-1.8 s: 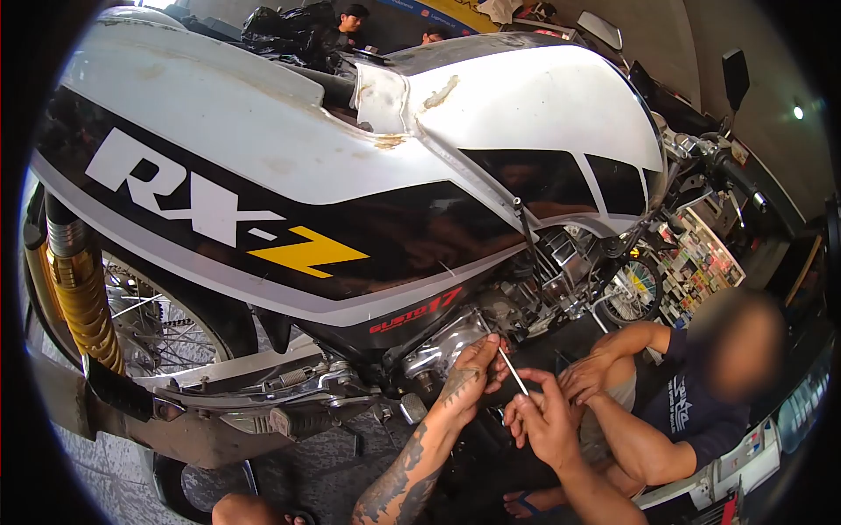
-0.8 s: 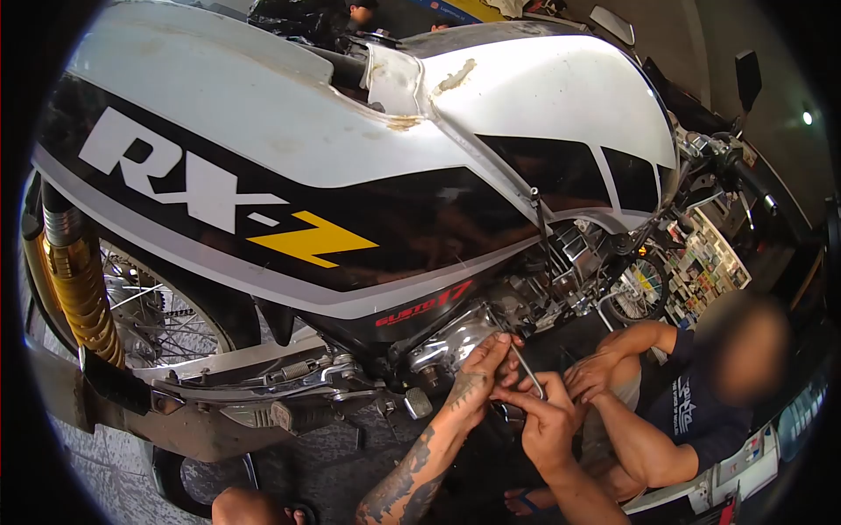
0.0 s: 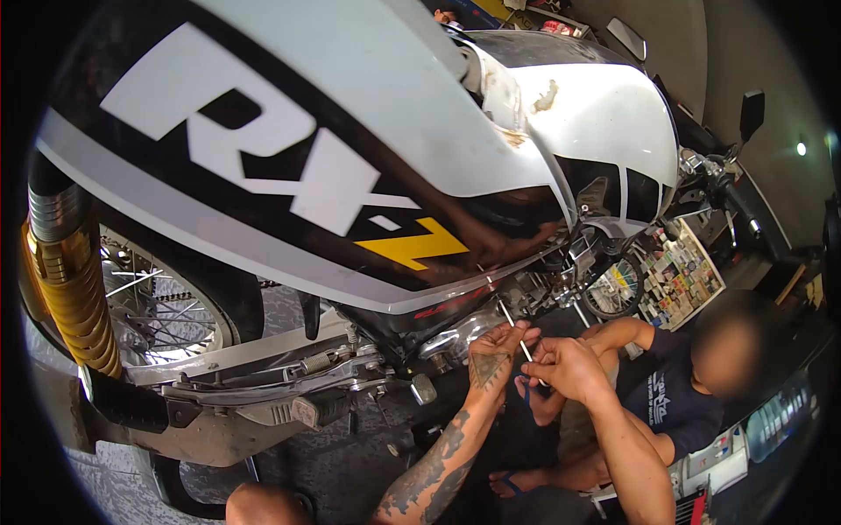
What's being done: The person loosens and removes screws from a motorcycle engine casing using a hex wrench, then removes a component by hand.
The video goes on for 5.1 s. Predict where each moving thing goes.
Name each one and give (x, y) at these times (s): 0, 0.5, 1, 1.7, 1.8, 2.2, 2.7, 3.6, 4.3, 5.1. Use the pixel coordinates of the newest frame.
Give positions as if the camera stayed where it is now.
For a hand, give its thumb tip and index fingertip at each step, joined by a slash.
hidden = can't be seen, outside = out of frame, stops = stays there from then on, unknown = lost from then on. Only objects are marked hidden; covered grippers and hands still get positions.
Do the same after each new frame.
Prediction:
silver L-shaped hex wrench: (522, 344) (524, 344) (523, 346) (527, 339) (527, 337) (527, 341) (527, 361) (529, 350) (523, 345) (527, 360)
left hand: (521, 323)/(526, 325) (516, 319)/(529, 320) (514, 321)/(523, 319) (496, 301)/(516, 296) (498, 301)/(515, 297) (498, 302)/(513, 298) (511, 313)/(519, 313) (508, 315)/(525, 315) (498, 302)/(512, 303) (508, 309)/(528, 305)
right hand: (530, 362)/(538, 369) (527, 355)/(531, 358) (521, 349)/(524, 353) (522, 343)/(534, 346) (523, 343)/(531, 348) (528, 345)/(529, 346) (522, 342)/(528, 348) (528, 345)/(521, 361) (524, 352)/(528, 355) (522, 348)/(526, 361)

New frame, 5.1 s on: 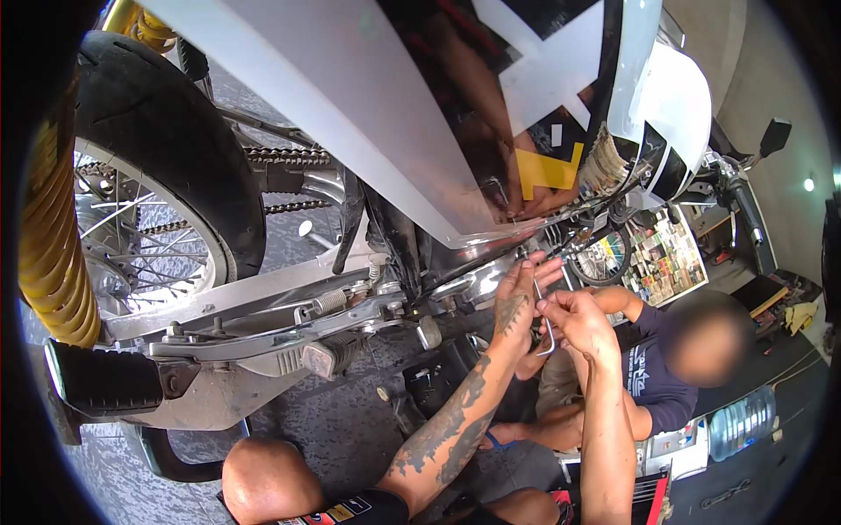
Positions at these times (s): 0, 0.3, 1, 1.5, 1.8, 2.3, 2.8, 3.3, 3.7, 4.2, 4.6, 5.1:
silver L-shaped hex wrench: (544, 312) (546, 296) (546, 312) (544, 295) (543, 297) (546, 304) (539, 302) (549, 314) (545, 301) (552, 321) (572, 328) (562, 368)
metal casing screw: (526, 257) (525, 252) (524, 254) (522, 248) (522, 249) (524, 251) (519, 248) (522, 251) (525, 249) (526, 252) (525, 258) (548, 266)
left hand: (532, 257)/(550, 257) (522, 248)/(535, 247) (537, 262)/(550, 264) (519, 252)/(541, 250) (520, 247)/(534, 253) (529, 251)/(538, 260) (524, 249)/(539, 258) (521, 245)/(537, 259) (527, 244)/(539, 256) (529, 252)/(533, 259) (517, 255)/(541, 254) (513, 251)/(534, 252)
right hand: (542, 300)/(542, 314) (540, 304)/(549, 310) (543, 298)/(537, 307) (540, 299)/(540, 308) (537, 300)/(545, 308) (541, 296)/(543, 298) (537, 289)/(537, 297) (538, 286)/(539, 298) (540, 284)/(542, 288) (540, 283)/(543, 288) (569, 313)/(569, 322) (559, 355)/(559, 362)

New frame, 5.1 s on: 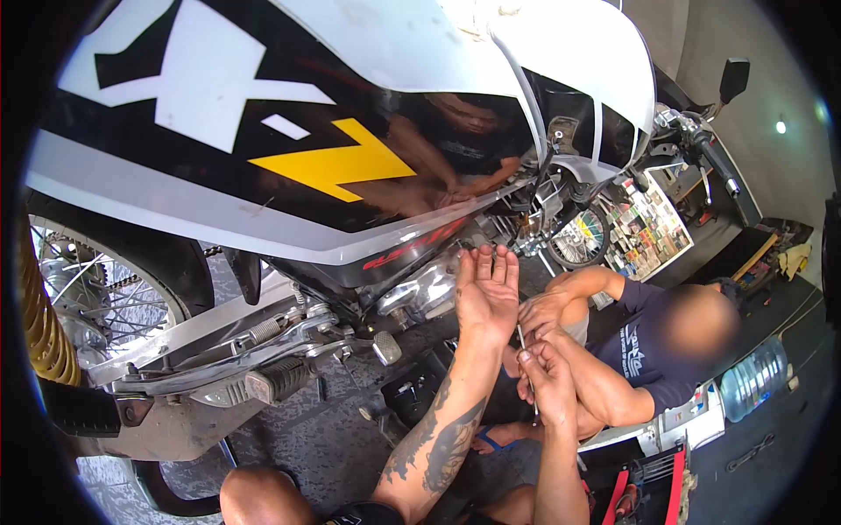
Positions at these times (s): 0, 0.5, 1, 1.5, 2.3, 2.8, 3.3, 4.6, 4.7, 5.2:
silver L-shaped hex wrench: (528, 367) (527, 374) (553, 363) (502, 320) (530, 292) (521, 300) (515, 292) (523, 293) (524, 296) (520, 290)
metal casing screw: (493, 261) (495, 269) (508, 320) hidden hidden hidden hidden hidden hidden hidden
left hand: (453, 252)/(475, 250) (459, 255)/(480, 252) (503, 331)/(513, 344) (468, 332)/(476, 339) (503, 257)/(518, 261) (496, 256)/(516, 262) (501, 259)/(518, 266) (509, 259)/(525, 268) (509, 260)/(523, 269) (515, 271)/(524, 279)
right hand: (523, 353)/(524, 361) (522, 358)/(522, 365) (558, 341)/(550, 344) (506, 320)/(497, 329) (559, 305)/(537, 298) (533, 313)/(527, 299) (523, 320)/(522, 319) (551, 312)/(537, 302) (554, 301)/(544, 290) (534, 319)/(517, 319)

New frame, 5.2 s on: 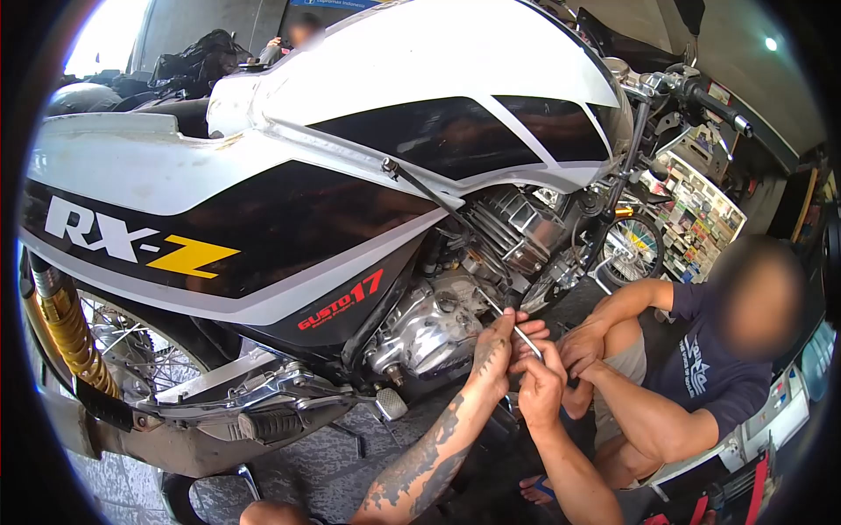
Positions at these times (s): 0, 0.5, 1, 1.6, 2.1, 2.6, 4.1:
metal casing screw: (480, 289) (481, 292) (479, 292) (480, 295) (487, 293) (500, 295) (504, 295)
left hand: (510, 311)/(524, 317) (503, 306)/(528, 312) (501, 304)/(526, 307) (498, 301)/(526, 304) (501, 300)/(526, 305) (505, 300)/(528, 306) (494, 299)/(521, 307)
right hand: (537, 360)/(518, 363) (535, 361)/(524, 352) (539, 349)/(537, 338) (528, 357)/(521, 340) (560, 344)/(557, 321) (536, 366)/(522, 363) (541, 363)/(537, 341)

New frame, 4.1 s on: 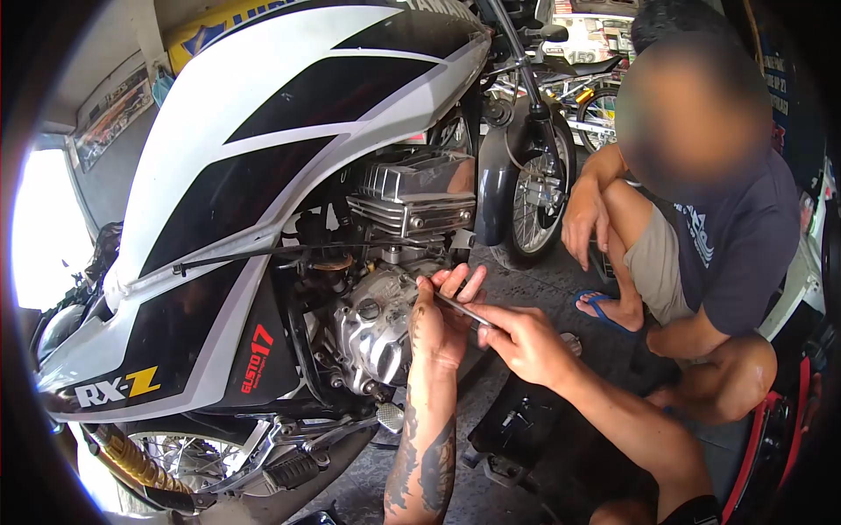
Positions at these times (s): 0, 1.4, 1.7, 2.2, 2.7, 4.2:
silver L-shaped hex wrench: (459, 307) (459, 309) (446, 296) (438, 301) (445, 304) (450, 304)
left hand: (418, 280)/(448, 274) (439, 294)/(461, 297) (430, 290)/(454, 290) (425, 297)/(447, 295) (439, 300)/(458, 298) (430, 288)/(455, 290)
right hand: (487, 328)/(469, 306) (484, 344)/(475, 311) (494, 320)/(469, 301) (479, 314)/(473, 312) (468, 334)/(457, 321) (485, 320)/(471, 321)

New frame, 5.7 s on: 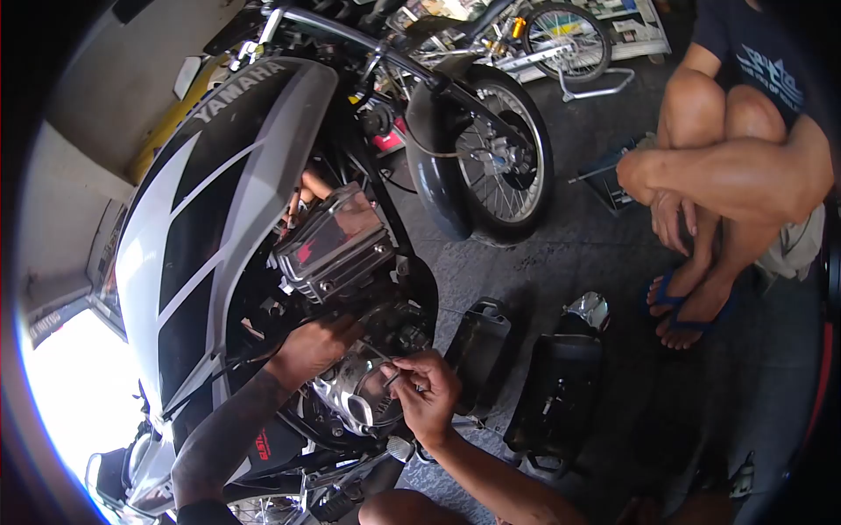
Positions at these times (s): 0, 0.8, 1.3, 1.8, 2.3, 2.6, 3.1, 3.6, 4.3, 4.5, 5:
silver L-shaped hex wrench: (382, 365) (384, 361) (391, 359) (380, 351) (371, 348) (368, 352) (379, 352) (388, 366) (422, 367) (431, 367) (509, 395)
metal casing screw: hidden hidden hidden (346, 343) (331, 336) (331, 342) (340, 338) (325, 342) (350, 335) (379, 336) hidden
left hand: (341, 347)/(358, 326) (379, 364)/(381, 348) (374, 361)/(376, 346) (366, 370)/(394, 357) (367, 349)/(379, 337) (358, 348)/(371, 338) (351, 345)/(372, 324) (368, 345)/(379, 330) (387, 349)/(389, 343) (430, 366)/(448, 366) (483, 391)/(503, 392)
right hand: (393, 372)/(401, 361) (405, 378)/(383, 358) (399, 352)/(410, 329) (409, 377)/(395, 382) (398, 373)/(396, 355) (390, 377)/(385, 369) (409, 370)/(402, 360) (330, 347)/(334, 333) (358, 342)/(357, 328) (383, 345)/(392, 339) (538, 386)/(544, 385)

